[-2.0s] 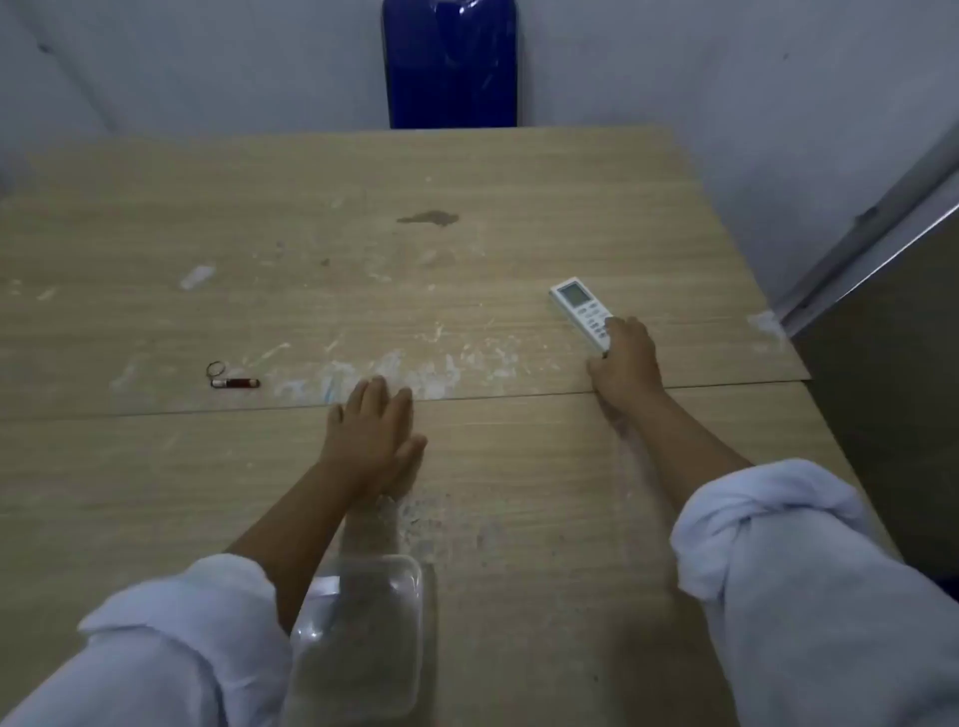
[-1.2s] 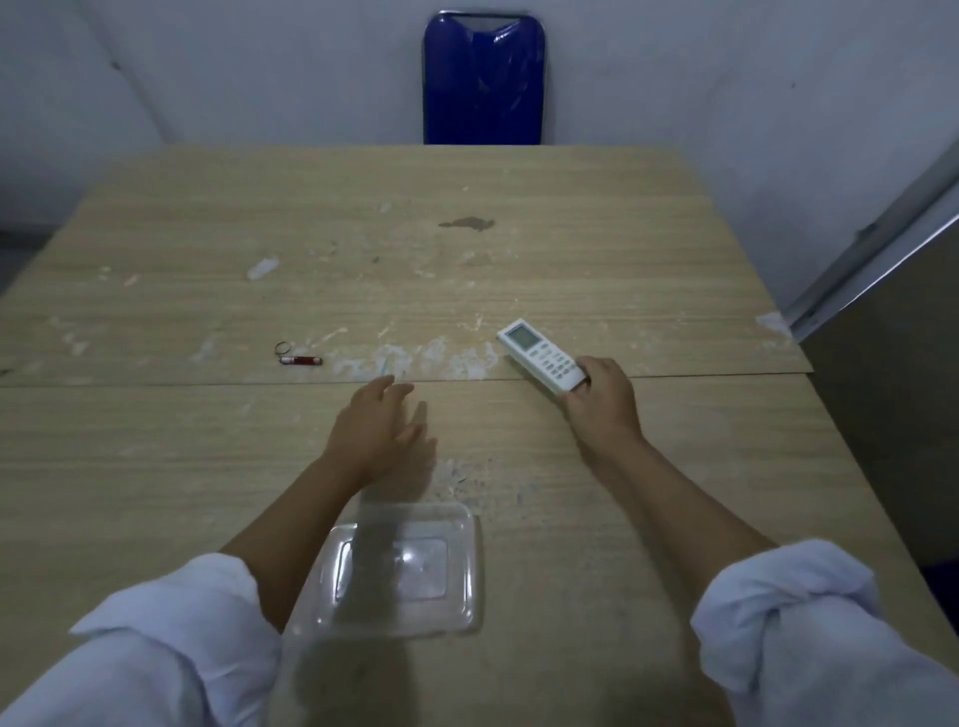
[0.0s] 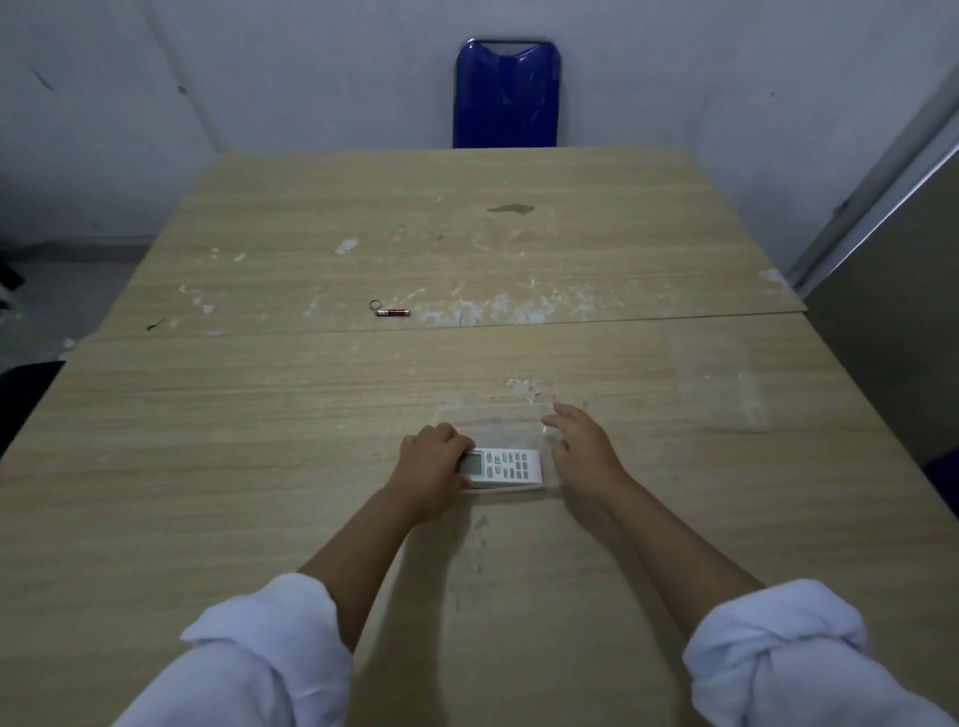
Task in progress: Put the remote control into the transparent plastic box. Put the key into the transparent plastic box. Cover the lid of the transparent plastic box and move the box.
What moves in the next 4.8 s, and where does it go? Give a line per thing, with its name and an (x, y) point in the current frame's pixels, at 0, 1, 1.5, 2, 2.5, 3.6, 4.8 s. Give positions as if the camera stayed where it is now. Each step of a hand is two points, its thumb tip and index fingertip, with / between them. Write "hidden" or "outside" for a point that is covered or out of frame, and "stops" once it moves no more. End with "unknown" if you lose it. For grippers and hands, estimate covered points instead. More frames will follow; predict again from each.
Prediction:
small red keychain with ring: (391, 312) (391, 312) (393, 313) (418, 328) (504, 415) (489, 442) (489, 442)
transparent plastic lid: (721, 384) (721, 384) (721, 384) (721, 384) (721, 384) (721, 384) (623, 363)
left hand: (471, 477)/(472, 440) (392, 351)/(382, 330) (387, 323)/(389, 315) (413, 334)/(414, 328) (499, 413)/(505, 407) (671, 412)/(666, 415) (608, 373)/(603, 362)
right hand: (563, 434)/(546, 415) (528, 378)/(534, 359) (531, 363)/(544, 346) (538, 370)/(538, 369) (550, 407)/(542, 397) (774, 438)/(778, 424) (716, 386)/(707, 386)

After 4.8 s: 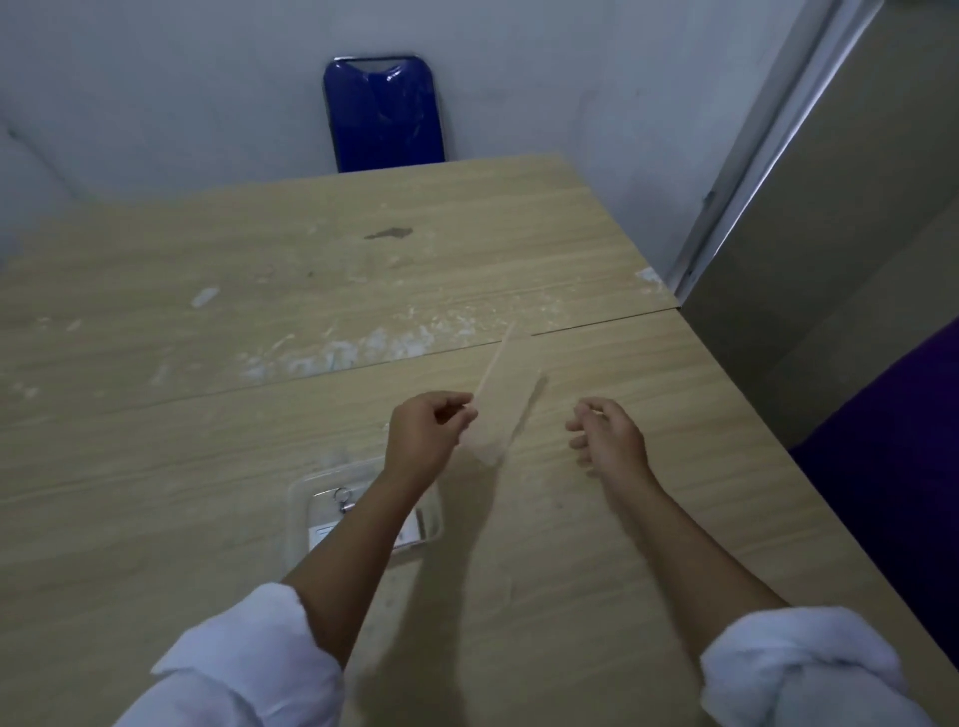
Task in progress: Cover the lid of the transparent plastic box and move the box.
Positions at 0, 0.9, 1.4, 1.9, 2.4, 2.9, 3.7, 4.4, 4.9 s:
white remote control: (364, 535) (364, 535) (364, 535) (364, 535) (364, 535) (364, 535) (364, 535) (438, 484) (585, 375)
small red keychain with ring: (351, 504) (351, 504) (351, 504) (351, 504) (351, 504) (351, 504) (351, 504) (431, 463) (574, 360)
transparent plastic box: (364, 514) (364, 514) (364, 514) (364, 514) (364, 514) (364, 514) (364, 514) (438, 467) (584, 361)
transparent plastic lid: (491, 393) (368, 499) (366, 506) (371, 508) (376, 509) (374, 508) (358, 510) (438, 460) (581, 357)
left hand: (468, 411)/(465, 399) (285, 519)/(276, 503) (273, 522)/(278, 501) (286, 522)/(286, 506) (286, 476)/(298, 495) (284, 481)/(294, 487) (331, 509)/(313, 465) (360, 474)/(360, 462) (533, 389)/(546, 372)
right hand: (579, 408)/(575, 407) (445, 492)/(435, 477) (445, 496)/(440, 485) (448, 505)/(440, 504) (427, 446)/(427, 469) (429, 450)/(430, 455) (360, 501)/(372, 453) (509, 447)/(512, 457) (650, 362)/(641, 356)

